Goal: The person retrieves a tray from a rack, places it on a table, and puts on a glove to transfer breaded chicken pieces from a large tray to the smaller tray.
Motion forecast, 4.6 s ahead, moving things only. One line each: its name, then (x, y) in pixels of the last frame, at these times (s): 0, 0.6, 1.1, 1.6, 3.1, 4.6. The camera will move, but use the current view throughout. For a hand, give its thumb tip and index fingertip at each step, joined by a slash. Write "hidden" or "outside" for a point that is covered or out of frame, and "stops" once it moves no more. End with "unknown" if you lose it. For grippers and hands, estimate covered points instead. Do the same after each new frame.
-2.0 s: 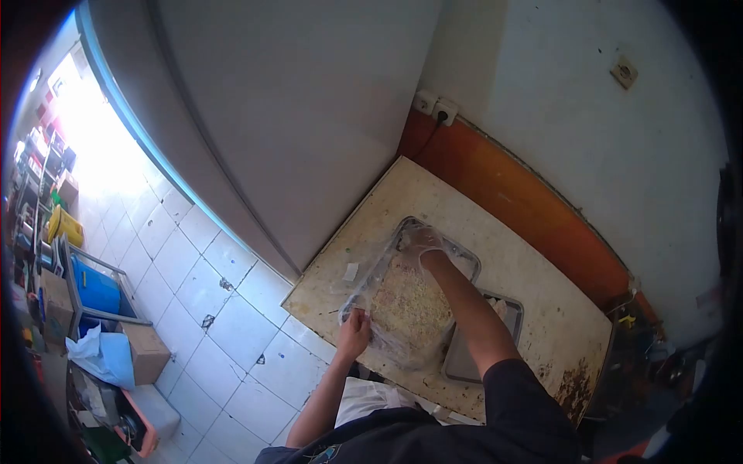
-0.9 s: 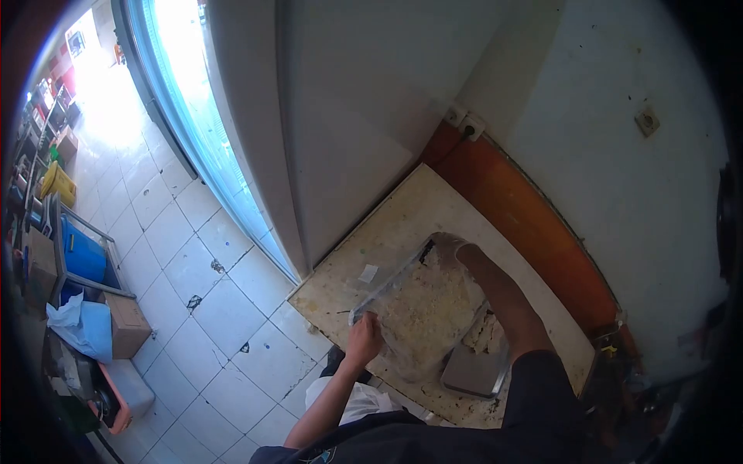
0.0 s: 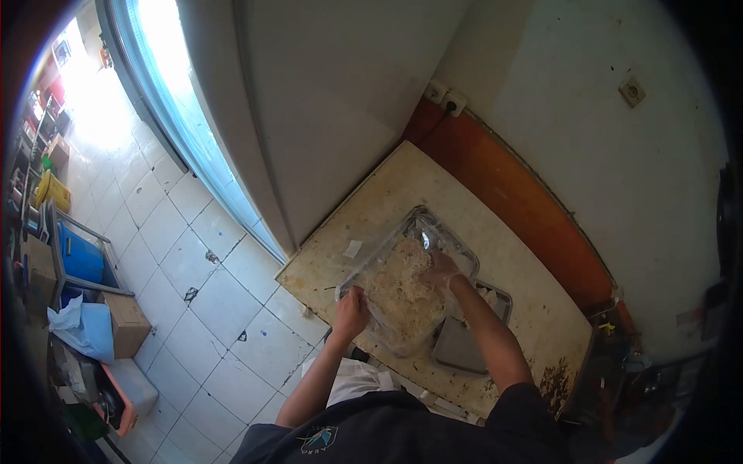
breaded chicken piece: (419, 269) (455, 286) (508, 313) (506, 308) (507, 319) (507, 319)
left hand: (365, 297)/(361, 293) (366, 299)/(363, 294) (367, 298)/(364, 294) (367, 298)/(364, 293) (444, 363)/(437, 352) (362, 317)/(353, 303)
right hand: (417, 278)/(427, 254) (456, 288)/(455, 276) (510, 307)/(513, 303) (503, 299)/(506, 300) (452, 343)/(468, 328) (420, 263)/(426, 247)

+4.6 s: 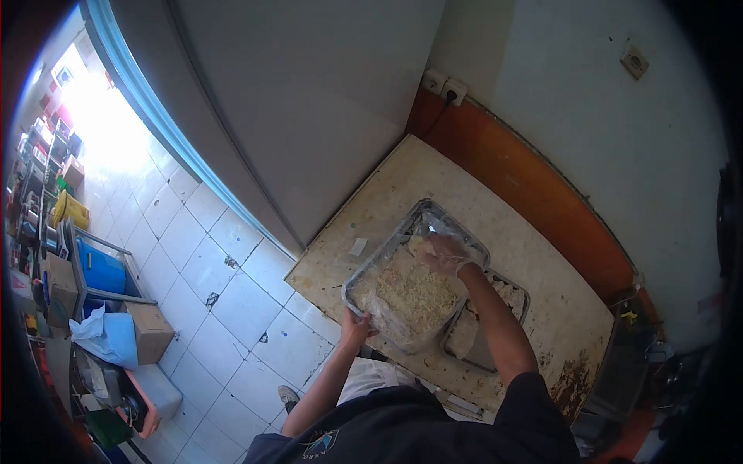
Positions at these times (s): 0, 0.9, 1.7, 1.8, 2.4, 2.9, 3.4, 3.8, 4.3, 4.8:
breaded chicken piece: (423, 248) (496, 338) stops
breaded chicken piece: hidden (409, 264) (409, 264) (408, 263) (409, 264) (454, 287) (489, 350) stops
right hand: (423, 258)/(430, 241) (511, 323)/(506, 318) (426, 274)/(430, 259) (407, 268)/(412, 248) (412, 271)/(415, 252) (471, 279)/(467, 274) (498, 347)/(506, 346) (470, 311)/(471, 304) (386, 291)/(391, 274) (398, 288)/(407, 265)

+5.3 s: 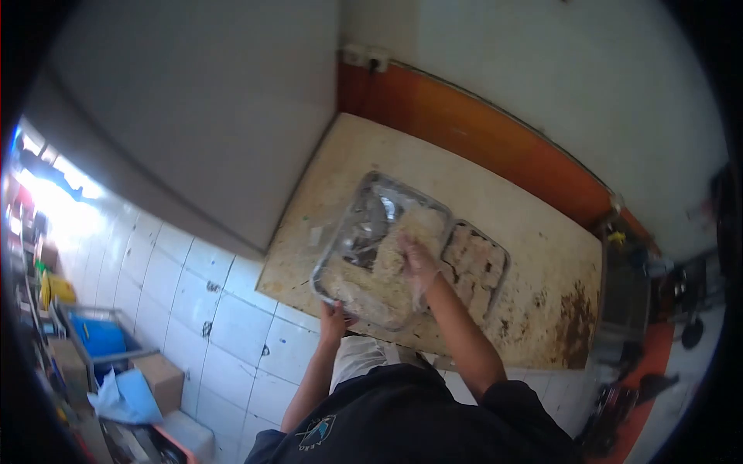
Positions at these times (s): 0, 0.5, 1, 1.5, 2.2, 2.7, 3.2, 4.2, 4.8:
breaded chicken piece: (392, 253) (463, 248) stops
breaded chicken piece: hidden (361, 280) (361, 280) (355, 280) (355, 273) (385, 233) (492, 261) (483, 259) (483, 259)
left hand: (341, 301)/(334, 293) (342, 302)/(336, 294) (341, 303)/(337, 296) (339, 302)/(336, 299) (338, 300)/(334, 294) (338, 300)/(333, 295) (339, 302)/(335, 297) (339, 301)/(338, 300) (351, 311)/(355, 299)
right hand: (401, 237)/(400, 234) (472, 244)/(478, 240) (474, 240)/(479, 234) (348, 276)/(349, 262) (350, 273)/(353, 252) (391, 227)/(397, 219) (505, 252)/(512, 253) (385, 287)/(373, 277) (392, 297)/(375, 292)

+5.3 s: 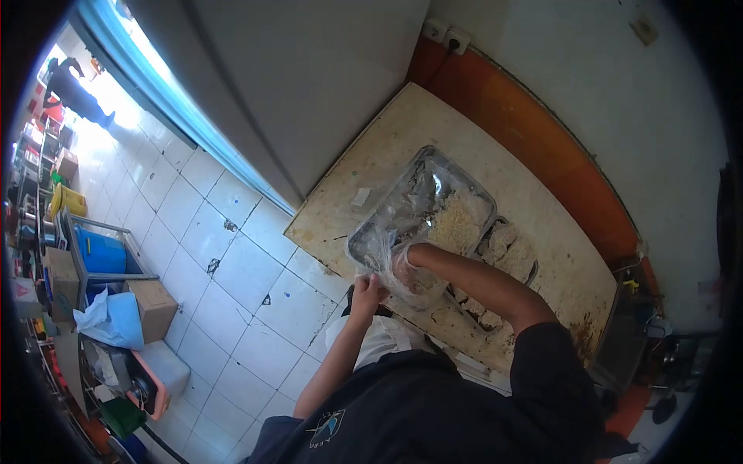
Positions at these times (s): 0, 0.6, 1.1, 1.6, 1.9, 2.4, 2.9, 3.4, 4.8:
breaded chicken piece: hidden hidden hidden hidden hidden (398, 251) (415, 255) (453, 246) (538, 281)
breaded chicken piece: hidden hidden (402, 249) (406, 227) (396, 240) (397, 230) stops
left hand: (375, 277)/(379, 281) (373, 265)/(370, 266) stops
right hand: (419, 285)/(403, 277) (427, 282)/(411, 273) (408, 273)/(397, 261) (417, 213)/(419, 210) (404, 239)/(407, 227) (393, 256)/(400, 230) (419, 250)/(416, 250) (461, 246)/(451, 245) (549, 274)/(547, 274)

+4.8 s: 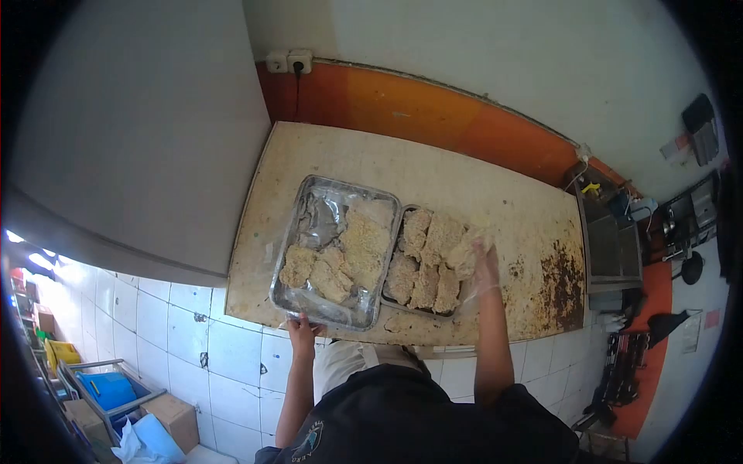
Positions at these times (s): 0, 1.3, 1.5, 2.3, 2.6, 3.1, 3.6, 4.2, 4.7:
right hand: (475, 240)/(478, 238) (346, 264)/(346, 257) (323, 270)/(328, 251) (468, 240)/(483, 241) (474, 241)/(487, 240) (464, 243)/(482, 239) (461, 252)/(481, 236) (455, 224)/(465, 212) (476, 216)/(473, 212)

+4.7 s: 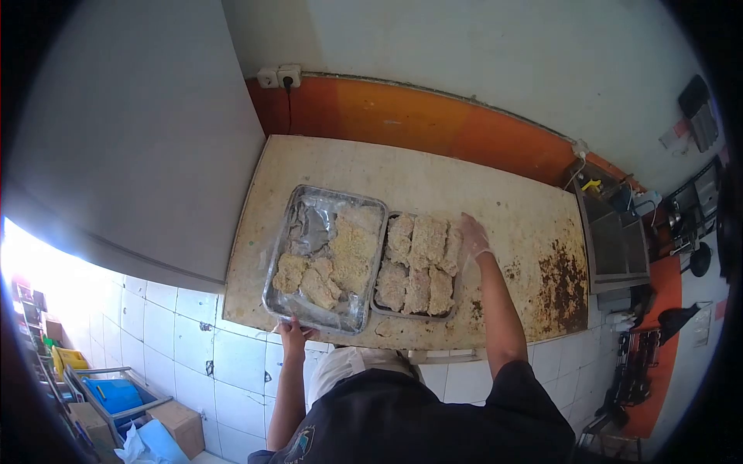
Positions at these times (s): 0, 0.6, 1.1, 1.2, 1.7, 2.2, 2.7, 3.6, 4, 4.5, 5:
breaded chicken piece: (319, 288) (319, 288) (319, 288) (319, 288) (319, 286) (382, 280) (398, 284) stops
breaded chicken piece: (290, 273) (290, 273) (290, 273) (290, 273) (290, 273) (290, 273) (290, 273) (316, 271) (435, 285) (422, 284) (418, 299)
right hand: (464, 218)/(462, 214) (449, 235)/(460, 225) (456, 229)/(459, 226) (411, 242)/(414, 242) (307, 292)/(308, 268) (373, 284)/(391, 266) (401, 281)/(419, 264) (320, 280)/(325, 262) (437, 284)/(446, 280) (409, 276)/(412, 266) (339, 274)/(335, 271)

